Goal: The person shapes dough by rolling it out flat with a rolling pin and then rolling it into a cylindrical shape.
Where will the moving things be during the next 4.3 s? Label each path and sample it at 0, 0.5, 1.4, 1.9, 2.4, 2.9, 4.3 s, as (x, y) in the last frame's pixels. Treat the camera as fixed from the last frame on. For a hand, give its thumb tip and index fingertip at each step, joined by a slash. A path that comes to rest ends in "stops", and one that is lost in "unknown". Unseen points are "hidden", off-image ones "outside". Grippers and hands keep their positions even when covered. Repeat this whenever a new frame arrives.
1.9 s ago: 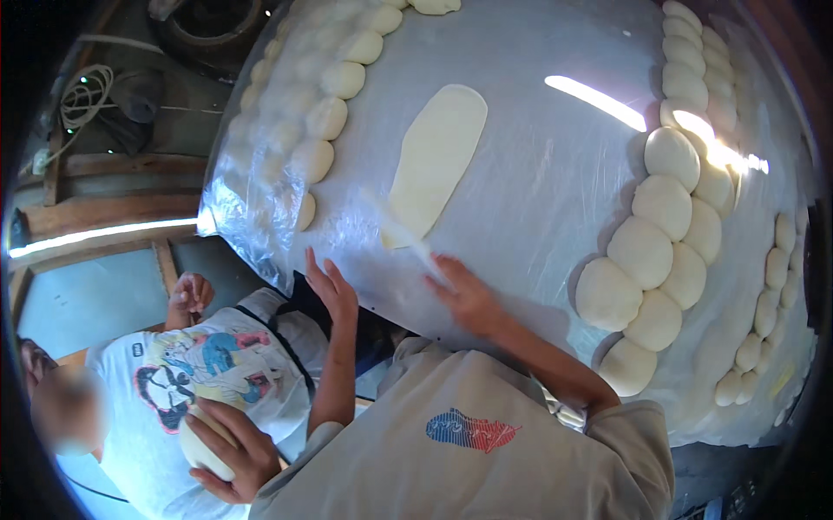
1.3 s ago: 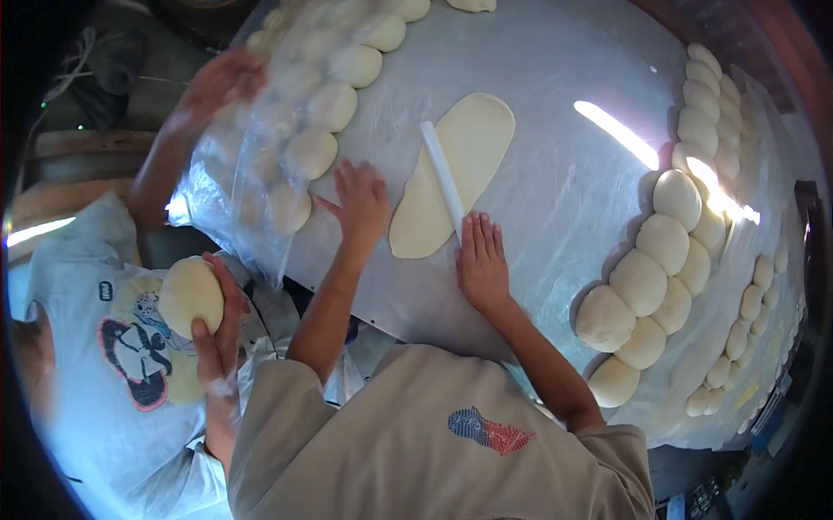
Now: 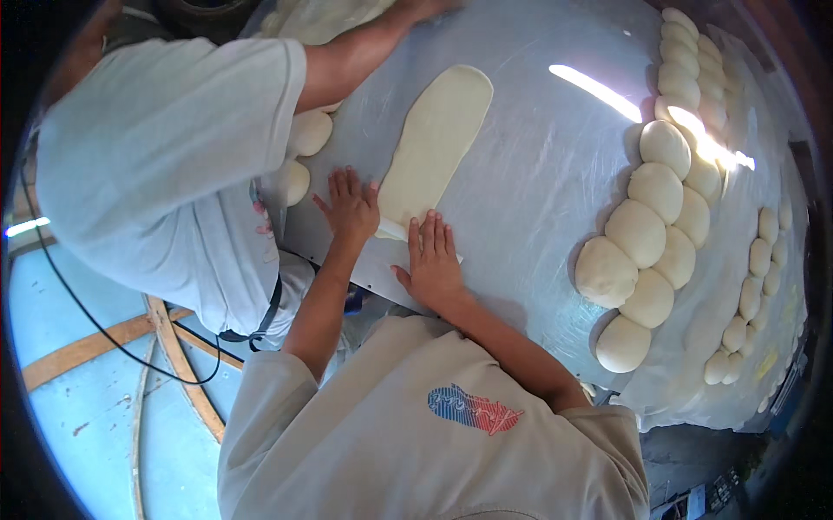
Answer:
white rolling pin: (393, 230) (377, 240) (585, 220) stops
piece of pale dough: (433, 148) (433, 149) (443, 161) (442, 163) (448, 164) (411, 146) (529, 199)
left hand: (374, 184)/(346, 168) (353, 221)/(337, 200) (457, 83)/(451, 65) (469, 86)/(463, 87) (472, 96)/(473, 86) (397, 102)/(393, 94) (487, 292)/(492, 266)
right hand: (398, 266)/(419, 219) (420, 277)/(404, 252) (507, 190)/(512, 164) (490, 101)/(492, 91) (490, 102)/(485, 85) (437, 126)/(438, 118) (508, 293)/(528, 270)

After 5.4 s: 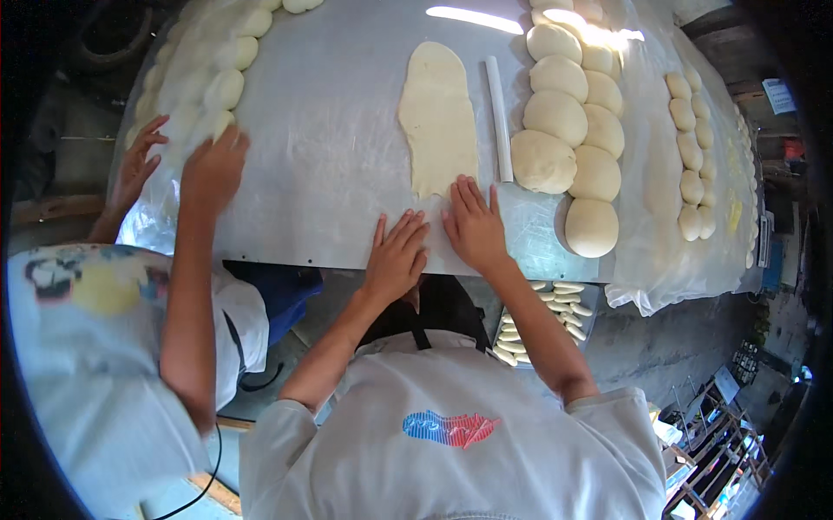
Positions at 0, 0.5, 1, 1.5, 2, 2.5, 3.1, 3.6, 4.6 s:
piece of pale dough: (437, 121) (441, 121) (436, 122) (438, 129) (434, 145) (433, 136) (432, 142) (430, 159) (435, 149)
left hand: (426, 252)/(426, 222) (346, 178)/(338, 159) (336, 184)/(331, 169) (411, 71)/(402, 58) (416, 54)/(415, 50) (404, 67)/(412, 58) (412, 61)/(414, 58) (415, 66)/(420, 50) (423, 127)/(415, 107)
right hand: (448, 219)/(458, 189) (423, 258)/(432, 223) (416, 250)/(412, 221) (442, 168)/(432, 142) (452, 59)/(447, 54) (448, 62)/(450, 57) (447, 60)/(444, 56) (424, 61)/(417, 48) (453, 111)/(457, 93)

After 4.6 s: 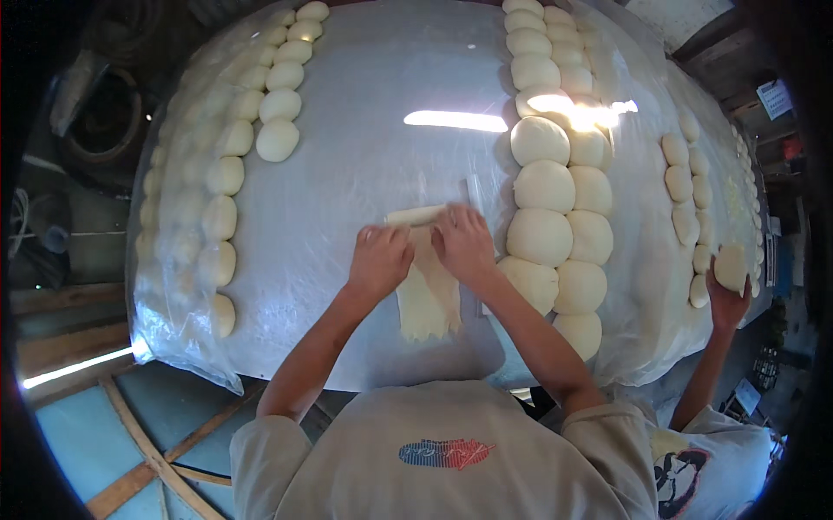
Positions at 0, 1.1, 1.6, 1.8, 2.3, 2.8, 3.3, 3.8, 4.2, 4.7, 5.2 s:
piece of pale dough: (426, 266) (422, 280) (429, 294) (428, 303) (429, 329) (436, 334) (408, 297) (412, 259) (407, 282) (415, 293) (399, 259)
left hand: (410, 258)/(401, 231) (418, 283)/(400, 247) (421, 305)/(392, 269) (424, 363)/(402, 326) (412, 390)/(402, 352) (418, 344)/(425, 318) (403, 346)/(397, 317) (418, 245)/(403, 216) (385, 308)/(365, 271) (438, 284)/(421, 249) (392, 208)/(363, 178)
right hand: (439, 238)/(443, 214) (430, 280)/(439, 242) (446, 296)/(461, 267) (442, 343)/(462, 307) (444, 369)/(458, 340) (451, 348)/(446, 320) (424, 329)/(430, 296) (411, 243)/(418, 212) (428, 297)/(442, 255) (415, 253)/(418, 220) (411, 228)/(418, 196)

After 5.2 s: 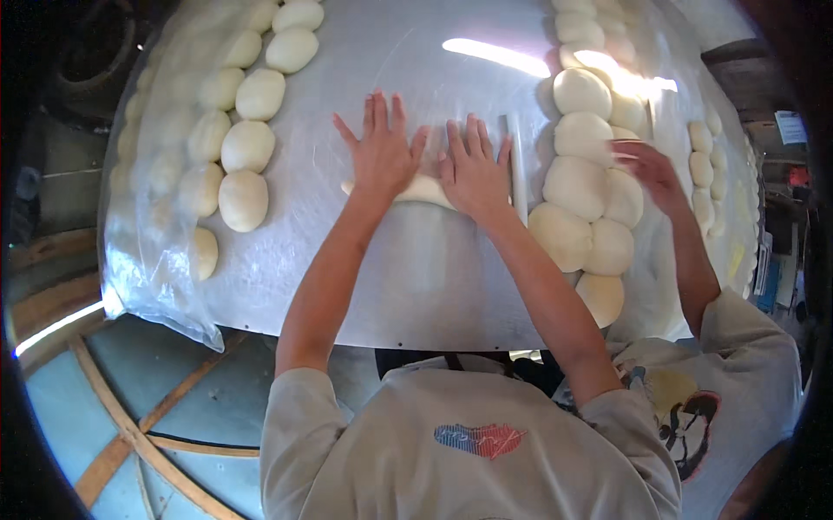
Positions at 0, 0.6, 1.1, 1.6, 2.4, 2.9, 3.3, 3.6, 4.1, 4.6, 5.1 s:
piece of pale dough: (424, 190) (415, 234) (433, 226) (447, 225) (471, 223) (382, 334) (435, 400) (553, 410) (557, 401) stops
left hand: (422, 132)/(394, 95) (428, 259)/(416, 215) (368, 285)/(369, 243) (340, 266)/(345, 229) (338, 268)/(339, 228) (385, 424)/(411, 416) (420, 431)/(453, 411) (414, 386)/(423, 356) (402, 369)/(402, 349) (400, 414)/(407, 401) (416, 396)/(426, 385)
right hand: (443, 157)/(453, 124) (425, 249)/(443, 212) (429, 271)/(460, 245) (336, 262)/(354, 239) (386, 280)/(392, 260) (391, 457)/(409, 445) (481, 472)/(484, 469) (562, 465)/(565, 466) (424, 414)/(427, 413) (519, 436)/(517, 403) (539, 420)/(534, 384)

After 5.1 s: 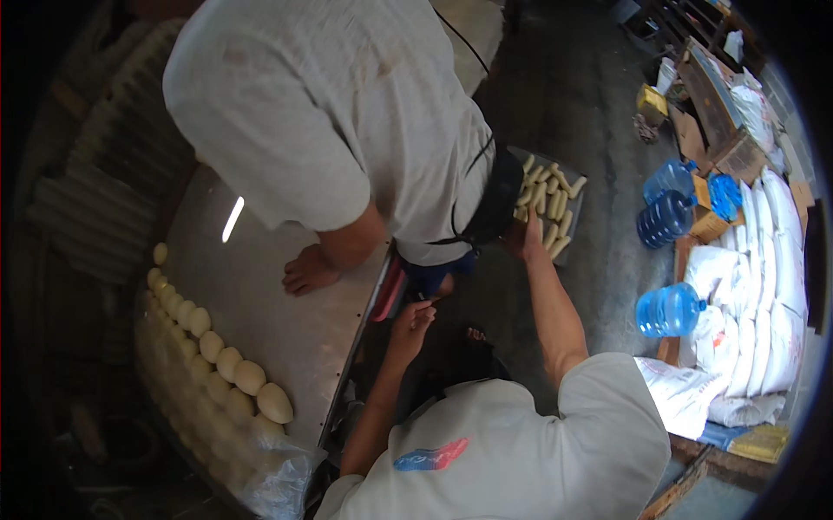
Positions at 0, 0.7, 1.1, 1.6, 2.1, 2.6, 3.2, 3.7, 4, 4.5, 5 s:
white rolling pin: (298, 209) (298, 209) (298, 209) (298, 209) (298, 209) (298, 209) (306, 207) (283, 268) (289, 273) (259, 257) (245, 253)
piece of pale dough: (330, 185) (330, 185) (330, 185) (330, 185) (342, 184) (229, 174) (291, 275) (291, 273) (298, 276) (283, 270) (279, 268)
left hand: (429, 313)/(428, 303) (317, 330)/(302, 307) (373, 229)/(360, 209) (299, 215)/(295, 202) (322, 299)/(321, 297) (283, 298)/(282, 295) (286, 288)/(278, 296) (245, 302)/(226, 316) (281, 294)/(269, 296) (250, 270)/(230, 274) (225, 255)/(204, 265)
right hand: (530, 202)/(496, 207) (479, 338)/(486, 336) (474, 330)/(479, 327) (351, 228)/(355, 205) (336, 191)/(331, 178) (253, 177)/(228, 163) (335, 218)/(330, 201) (316, 248)/(305, 239) (293, 259)/(277, 238) (260, 244)/(249, 223) (252, 240)/(236, 219)

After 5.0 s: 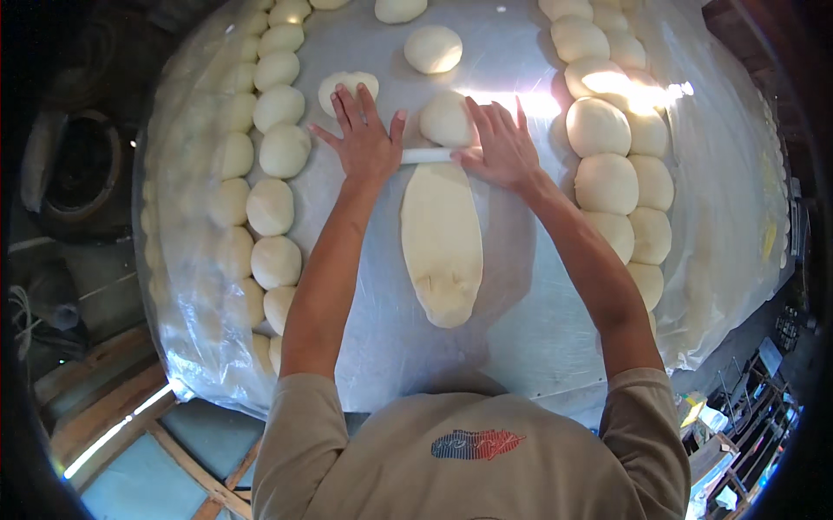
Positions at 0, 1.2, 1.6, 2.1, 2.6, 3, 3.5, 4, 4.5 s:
white rolling pin: (429, 156) (449, 302) (445, 346) (438, 393) (534, 288) (573, 285) stops
piece of pale dough: (441, 243) (445, 254) (445, 269) (441, 283) (448, 293) (453, 281) (447, 354) (472, 439) (469, 267)
left hand: (402, 117)/(360, 87) (440, 274)/(397, 239) (423, 309)/(383, 282) (410, 394)/(394, 375) (379, 324)/(356, 297) (440, 180)/(430, 159) (411, 294)/(405, 286) unknown
right hand: (457, 158)/(474, 102) (456, 292)/(485, 241) (461, 326)/(489, 283) (475, 394)/(477, 373) (553, 344)/(562, 323) (463, 183)/(472, 160) (486, 300)/(492, 283) unknown

